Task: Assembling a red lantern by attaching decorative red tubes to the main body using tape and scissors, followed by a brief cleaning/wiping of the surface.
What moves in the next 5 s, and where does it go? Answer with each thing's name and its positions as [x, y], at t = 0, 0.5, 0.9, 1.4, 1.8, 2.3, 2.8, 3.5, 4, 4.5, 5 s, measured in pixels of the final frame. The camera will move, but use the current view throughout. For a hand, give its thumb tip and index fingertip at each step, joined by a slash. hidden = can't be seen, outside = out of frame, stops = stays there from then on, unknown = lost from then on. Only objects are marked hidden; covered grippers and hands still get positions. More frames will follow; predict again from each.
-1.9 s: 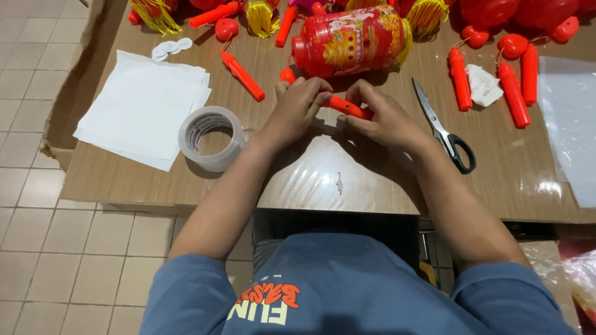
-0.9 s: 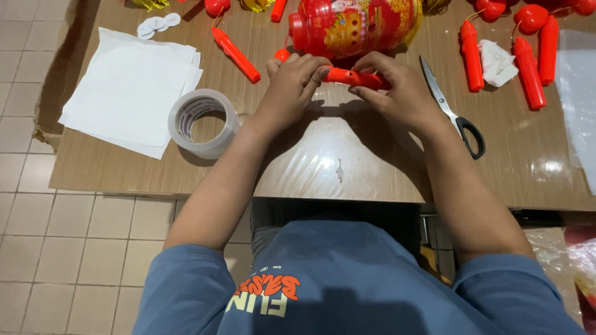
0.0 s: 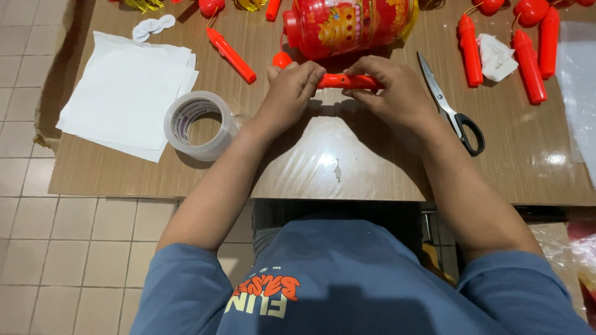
red plastic handle tube: [359, 83] [346, 79] [349, 74] [352, 69] [351, 68] [349, 70] [348, 72] [350, 81] [355, 78] [349, 77] [348, 77]
red conical handle cap: [324, 81] [315, 80] [316, 73] [321, 69] [320, 67] [317, 72] [317, 74] [313, 71] [314, 67] stops
left hand: [322, 71]/[325, 84] [312, 61]/[300, 87] [306, 74]/[309, 74] [318, 63]/[321, 73] [317, 60]/[316, 78] [311, 57]/[307, 88] [312, 60]/[310, 88] [317, 78]/[322, 70] [322, 72]/[325, 63] [322, 65]/[323, 71] [323, 69]/[328, 65]
right hand: [346, 96]/[345, 77] [353, 81]/[345, 77] [342, 92]/[340, 65] [343, 77]/[342, 62] [341, 76]/[342, 59] [336, 80]/[339, 62] [337, 80]/[339, 64] [348, 91]/[350, 76] [344, 93]/[348, 72] [350, 82]/[348, 81] [353, 82]/[348, 84]

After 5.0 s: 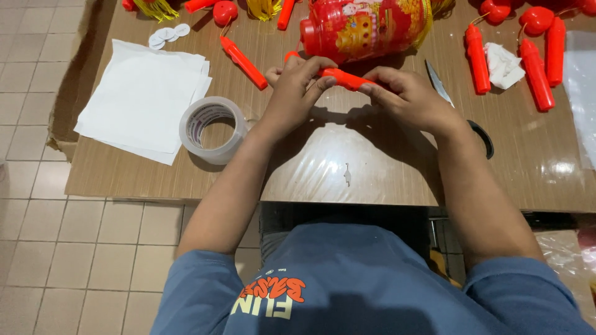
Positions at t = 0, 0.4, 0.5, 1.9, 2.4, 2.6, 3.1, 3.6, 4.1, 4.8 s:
red plastic handle tube: [359, 84] [365, 81] [362, 80] [357, 86] [358, 88] [356, 89] [362, 85] [373, 73] [373, 65] [366, 81]
red conical handle cap: [329, 73] [326, 72] [326, 71] [326, 73] [326, 77] [327, 78] [338, 72] [361, 37] [357, 38] [345, 57]
red and gold lantern: [365, 26] [365, 26] [365, 26] [365, 26] [365, 26] [365, 26] [365, 26] [371, 21] [369, 22] [378, 31]
red heart-shaped ornament: [292, 57] [292, 57] [292, 57] hidden hidden hidden hidden [313, 29] [311, 29] [317, 56]
left hand: [335, 76]/[339, 72] [333, 73]/[334, 73] [334, 75]/[336, 67] [332, 75]/[335, 71] [338, 80]/[335, 78] [338, 83]/[336, 80] [344, 83]/[343, 59] [322, 61]/[326, 50] [325, 62]/[327, 52] [335, 76]/[309, 26]
right hand: [364, 88]/[359, 90] [361, 90]/[360, 79] [364, 84]/[357, 79] [359, 92]/[352, 88] [350, 101]/[355, 92] [352, 101]/[349, 92] [355, 87]/[362, 103] [371, 75]/[359, 59] [369, 72]/[357, 57] [357, 90]/[348, 75]

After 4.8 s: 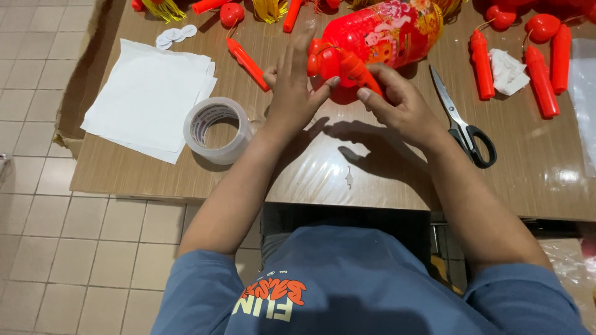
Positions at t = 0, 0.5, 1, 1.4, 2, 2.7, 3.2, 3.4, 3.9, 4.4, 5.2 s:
red conical handle cap: [349, 61] [355, 60] [355, 59] [353, 60] [338, 86] [335, 83] stops
red and gold lantern: [382, 35] [379, 35] [379, 33] [378, 28] [361, 22] [375, 31] stops
red heart-shaped ornament: [321, 59] [319, 56] [320, 57] [318, 57] [305, 54] [301, 56] stops
left hand: [339, 79]/[314, 29] [340, 84]/[313, 31] [337, 84]/[317, 33] [340, 84]/[318, 35] [349, 93]/[348, 82] [346, 84]/[341, 85] [347, 87]/[349, 68] [345, 88]/[337, 83] [349, 92]/[347, 68] [352, 93]/[342, 74] [345, 82]/[342, 76]
right hand: [361, 93]/[352, 78] [366, 83]/[362, 84] [369, 81]/[362, 81] [369, 84]/[359, 79] [358, 95]/[345, 87] [353, 97]/[352, 77] stops

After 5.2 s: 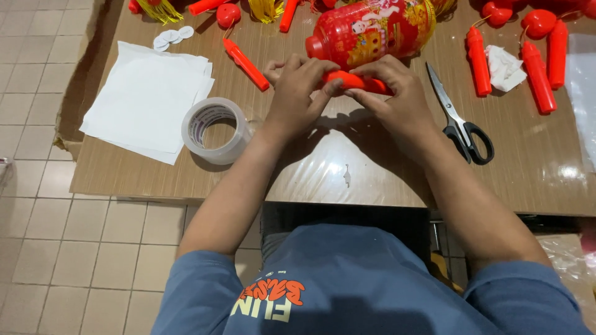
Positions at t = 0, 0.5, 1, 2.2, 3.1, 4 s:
red plastic handle tube: [363, 84] [362, 82] [364, 82] [367, 85] [378, 63] [408, 47]
red conical handle cap: [331, 77] [329, 77] [328, 78] [322, 135] stops
blue AA battery: hidden hidden hidden [341, 90] hidden [336, 70]
left hand: [341, 80]/[338, 75] [339, 82]/[337, 73] [341, 85]/[337, 73] [354, 99]/[348, 83] [337, 77]/[342, 73] [328, 71]/[330, 75]
right hand: [348, 92]/[351, 76] [350, 93]/[353, 77] [349, 93]/[355, 76] [350, 95]/[353, 82] [378, 65]/[391, 54] [421, 32]/[420, 36]

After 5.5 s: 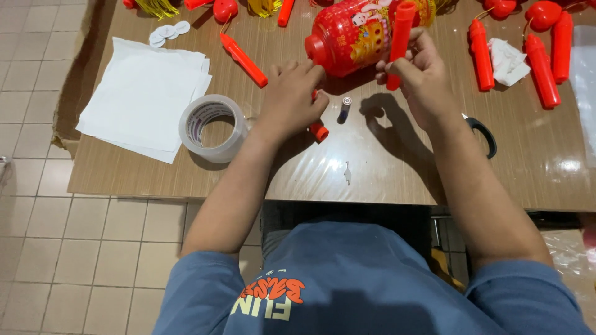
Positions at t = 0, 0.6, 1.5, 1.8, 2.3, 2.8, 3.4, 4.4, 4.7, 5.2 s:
red plastic handle tube: [400, 45] [359, 93] [358, 91] [363, 80] [363, 82] [367, 77] [360, 92] [354, 92] [356, 91] [368, 79]
red conical handle cap: [319, 132] [319, 132] [319, 132] [319, 132] [319, 132] [319, 132] [319, 132] [319, 132] [316, 131] [315, 111]
left hand: [320, 93]/[317, 88] [308, 106]/[311, 96] [322, 97]/[327, 89] [329, 104]/[342, 91] [328, 104]/[336, 95] [339, 97]/[335, 85] [337, 104]/[335, 94] [336, 100]/[336, 76] [320, 119]/[317, 114] [318, 120]/[313, 115]
right hand: [389, 65]/[395, 45] [345, 119]/[343, 97] [348, 120]/[345, 87] [347, 108]/[350, 76] [354, 110]/[357, 77] [351, 105]/[355, 72] [352, 107]/[347, 92] [345, 107]/[346, 79] [344, 106]/[349, 79] [350, 96]/[357, 74]

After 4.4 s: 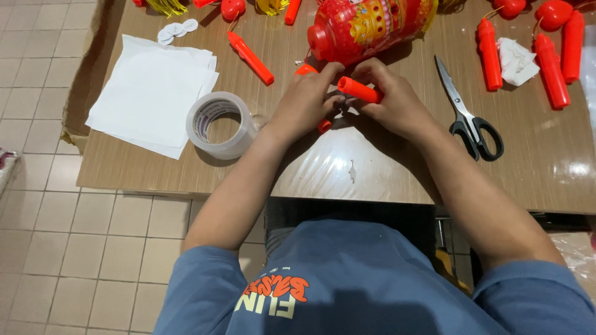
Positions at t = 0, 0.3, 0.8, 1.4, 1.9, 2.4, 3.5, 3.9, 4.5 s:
red plastic handle tube: [360, 90] [362, 90] [375, 77] [373, 70] [371, 69] [373, 72] [372, 73] stops
red conical handle cap: [324, 126] [324, 127] [325, 108] [325, 64] [327, 66] [327, 66] [327, 64] [326, 68] [327, 69]
red heart-shaped ornament: [306, 72] [306, 72] [306, 72] [297, 46] [299, 47] [300, 45] [309, 46] [315, 54] hidden
left hand: [342, 98]/[343, 74] [326, 117]/[323, 112] [324, 118]/[319, 113] [325, 68]/[327, 62] [326, 67]/[329, 60] [325, 68]/[328, 59] [324, 70]/[331, 55] [321, 63]/[317, 80] [329, 74]/[329, 68]
right hand: [351, 105]/[352, 77] [350, 104]/[355, 77] [356, 94]/[363, 72] [370, 80]/[371, 63] [368, 81]/[371, 63] [365, 83]/[365, 63] [371, 80]/[371, 70] [364, 89]/[371, 71] [374, 82]/[373, 71]

